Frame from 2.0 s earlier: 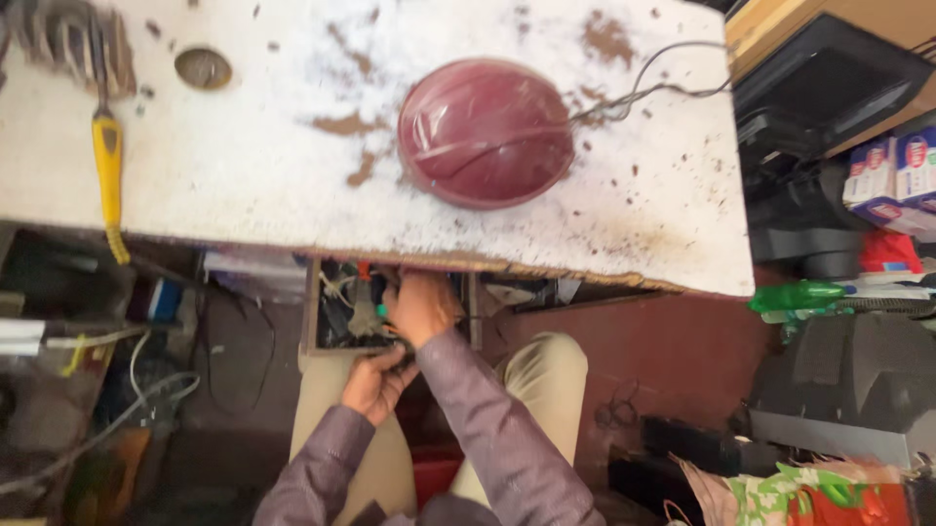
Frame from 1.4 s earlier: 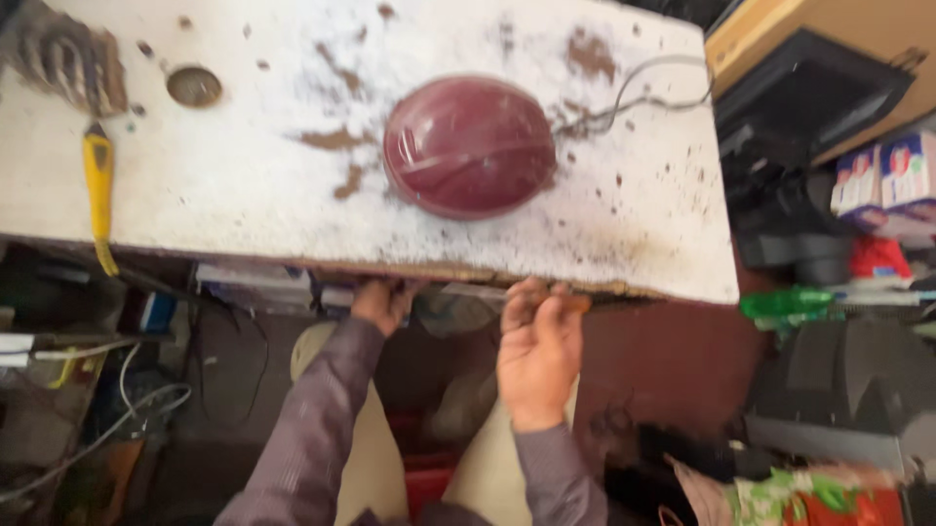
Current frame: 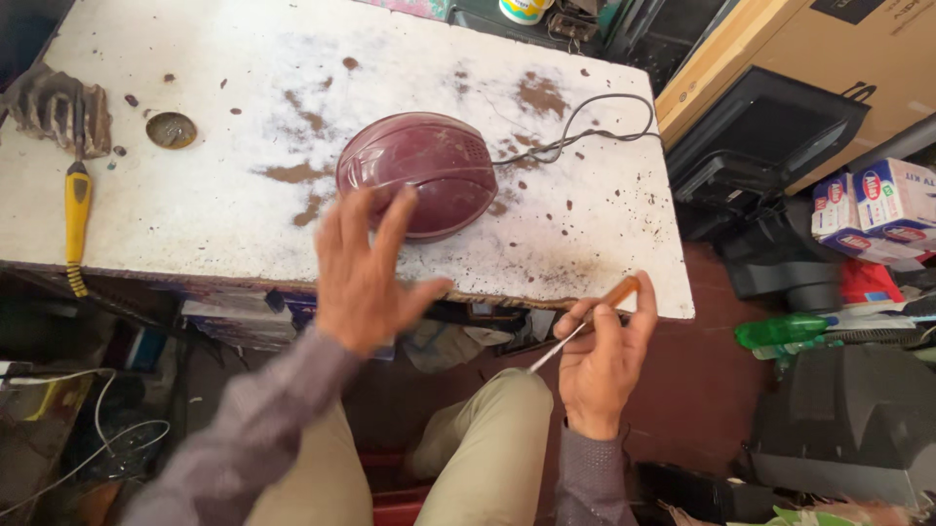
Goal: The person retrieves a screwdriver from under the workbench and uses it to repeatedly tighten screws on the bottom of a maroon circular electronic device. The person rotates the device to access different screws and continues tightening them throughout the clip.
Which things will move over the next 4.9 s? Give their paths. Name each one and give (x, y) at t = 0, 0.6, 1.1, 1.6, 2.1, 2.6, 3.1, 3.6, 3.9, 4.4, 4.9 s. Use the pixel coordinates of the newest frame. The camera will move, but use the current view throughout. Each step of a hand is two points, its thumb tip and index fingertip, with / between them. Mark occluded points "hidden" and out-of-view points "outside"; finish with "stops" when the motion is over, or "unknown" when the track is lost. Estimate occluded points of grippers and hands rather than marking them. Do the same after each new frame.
maroon round electronic device: (417, 175) (439, 179) (459, 235) (466, 240) (469, 234) (467, 233) (466, 233) (470, 235) stops
orange-handled screwdriver: (592, 317) (580, 349) (531, 275) (546, 279) (513, 260) (474, 253) (465, 259) (462, 261) (449, 269) (482, 278) (473, 277)
left hand: (447, 286)/(408, 194) (447, 170)/(413, 132) (408, 213)/(456, 233) (456, 283)/(399, 202) (455, 260)/(408, 179) (447, 264)/(413, 181) (449, 262)/(409, 181) (454, 268)/(416, 183) (452, 276)/(416, 188) (463, 268)/(417, 189) (467, 274)/(416, 194)
right hand: (603, 308)/(637, 270) (578, 326)/(576, 306) (509, 282)/(521, 252) (526, 285)/(537, 263) (514, 264)/(557, 250) (468, 254)/(511, 247) (454, 261)/(502, 244) (484, 275)/(507, 246) (481, 277)/(479, 265) (485, 286)/(508, 270) (462, 280)/(463, 257)

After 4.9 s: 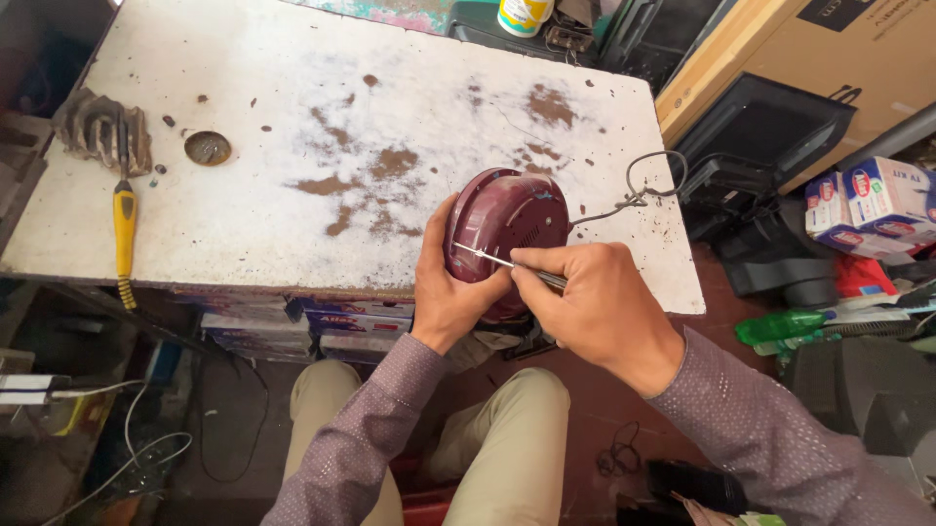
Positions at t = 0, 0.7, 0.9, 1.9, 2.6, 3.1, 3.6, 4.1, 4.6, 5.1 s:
orange-handled screwdriver: (524, 267) (499, 270) (481, 262) (545, 259) (508, 218) (536, 242) (535, 242) (535, 243) (540, 241) (542, 228)
left hand: (510, 268)/(458, 194) (513, 285)/(454, 203) (511, 287)/(454, 207) (519, 274)/(456, 207) (515, 262)/(435, 207) (501, 283)/(443, 213) (507, 286)/(472, 246) (508, 287)/(471, 247) (507, 285)/(471, 247) (508, 282)/(467, 241)
right hand: (515, 270)/(512, 249) (510, 274)/(496, 255) (516, 294)/(522, 268) (560, 261)/(578, 229) (526, 207)/(536, 162) (546, 235)/(591, 200) (536, 228)/(583, 200) (534, 230)/(583, 203) (546, 229)/(594, 202) (519, 229)/(547, 186)

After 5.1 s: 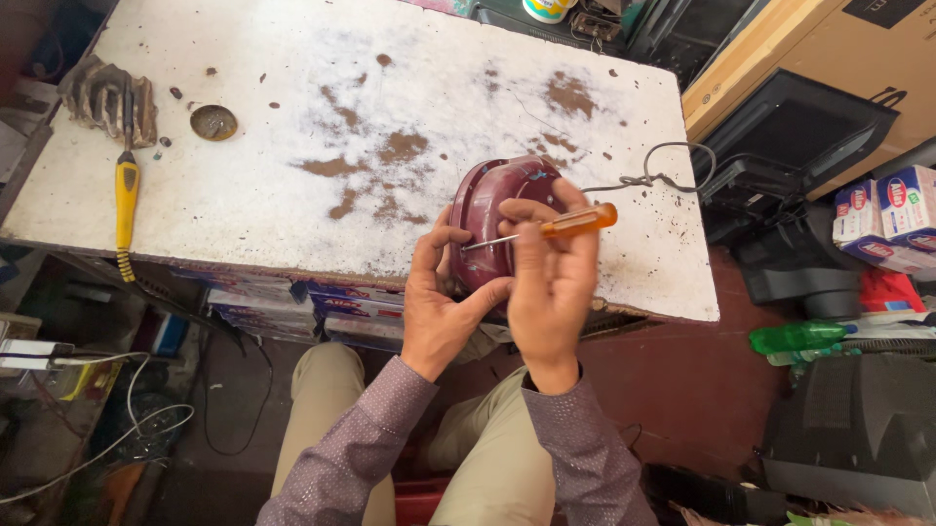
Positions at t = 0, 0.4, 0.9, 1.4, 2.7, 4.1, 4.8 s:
maroon round electronic device: (509, 231) (508, 234) (506, 235) (505, 234) (512, 231) (500, 203) (502, 250)
orange-handled screwdriver: (546, 229) (540, 236) (531, 229) (516, 241) (578, 280) (575, 184) (575, 219)
left hand: (508, 283)/(468, 237) (503, 284)/(466, 240) (472, 269)/(463, 241) (452, 258)/(450, 243) (317, 191)/(316, 190) (436, 160)/(450, 166) (481, 227)/(462, 197)
right hand: (521, 229)/(554, 185) (502, 239)/(531, 199) (495, 230)/(524, 199) (488, 238)/(514, 204) (563, 252)/(563, 258) (553, 179)/(553, 197) (554, 225)/(553, 211)

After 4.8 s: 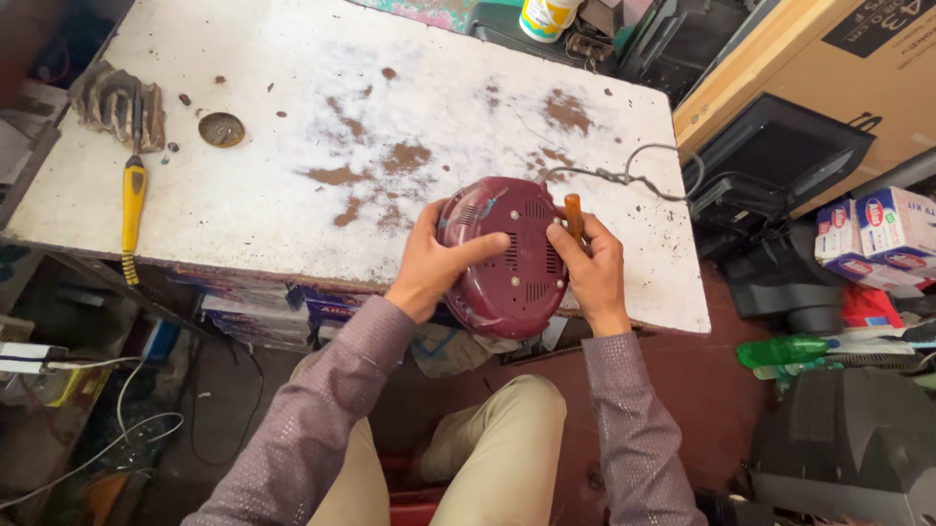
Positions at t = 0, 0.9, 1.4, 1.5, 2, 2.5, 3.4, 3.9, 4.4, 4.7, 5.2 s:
orange-handled screwdriver: (573, 226) (534, 206) (522, 203) (520, 203) (515, 206) (518, 208) (515, 222) (521, 212) (516, 209) (509, 209) (510, 213)
left hand: (484, 232)/(465, 204) (506, 264)/(453, 209) (505, 265)/(448, 209) (505, 265)/(448, 209) (501, 269)/(449, 208) stops
right hand: (553, 232)/(552, 219) (527, 205)/(565, 189) (522, 202)/(557, 186) (518, 202)/(561, 183) (539, 206)/(558, 185) (534, 208)/(564, 185) (534, 231)/(550, 213) (538, 218)/(566, 193) (541, 217)/(557, 201) (531, 213)/(541, 206) (523, 219)/(538, 197)

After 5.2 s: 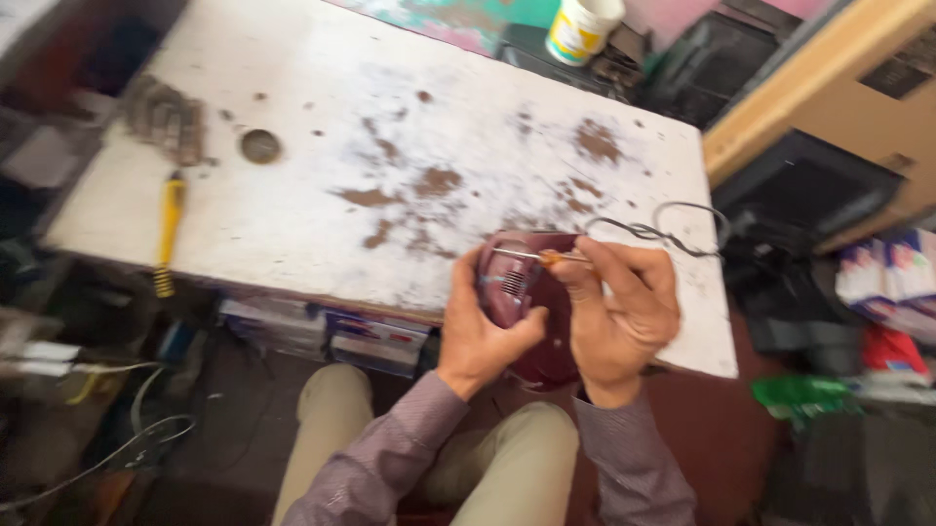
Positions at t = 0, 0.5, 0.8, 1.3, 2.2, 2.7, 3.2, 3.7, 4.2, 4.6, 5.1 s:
maroon round electronic device: (532, 307) (541, 309) (542, 310) (550, 309) (570, 294) (556, 299) (553, 305) (561, 297) (557, 290) (556, 293) (567, 296)
orange-handled screwdriver: (553, 259) (562, 258) (568, 249) (580, 250) (607, 211) (604, 209) (607, 190) (689, 284) (591, 299) (644, 278) (628, 279)
left hand: (538, 313)/(487, 248) (546, 306)/(489, 240) (546, 303)/(488, 237) (555, 308)/(495, 235) (539, 251)/(526, 223) (524, 234)/(524, 225) (528, 228)/(527, 224) (547, 227)/(527, 209) (345, 217)/(349, 218) (535, 287)/(481, 219) (575, 309)/(522, 223)
right hand: (566, 265)/(583, 245) (572, 256)/(599, 224) (588, 259)/(600, 227) (594, 255)/(620, 214) (599, 205)/(665, 155) (593, 213)/(669, 166) (576, 207)/(617, 159) (649, 280)/(684, 246) (561, 301)/(583, 273) (652, 278)/(626, 258) (622, 276)/(688, 253)

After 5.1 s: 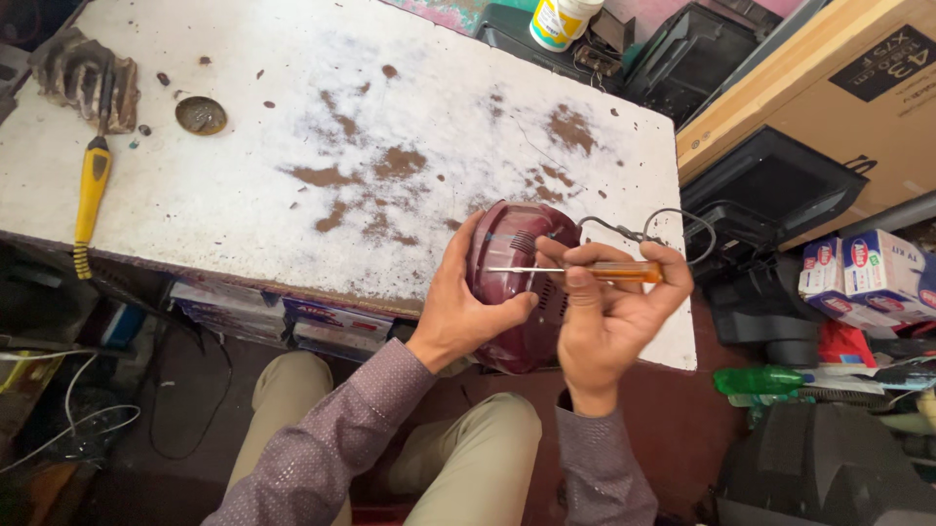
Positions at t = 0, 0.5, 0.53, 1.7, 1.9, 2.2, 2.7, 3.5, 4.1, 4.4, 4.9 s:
orange-handled screwdriver: (582, 270) (566, 276) (563, 276) (559, 294) (561, 289) (562, 278) (555, 273) (559, 251) (576, 244) (573, 238) (579, 247)
left hand: (530, 300)/(480, 209) (532, 303)/(484, 209) (533, 304)/(485, 210) (531, 304)/(488, 212) (532, 301)/(489, 212) (531, 299)/(488, 211) (532, 297)/(473, 207) (475, 265)/(483, 234) (486, 260)/(488, 249) stops
right hand: (575, 267)/(642, 245) (558, 273)/(618, 256) (560, 273)/(620, 255) (596, 314)/(607, 301) (590, 301)/(621, 277) (596, 306)/(621, 269) (586, 274)/(616, 245) (594, 267)/(630, 214) (571, 259)/(655, 211) (526, 239)/(556, 216) (540, 250)/(563, 223)

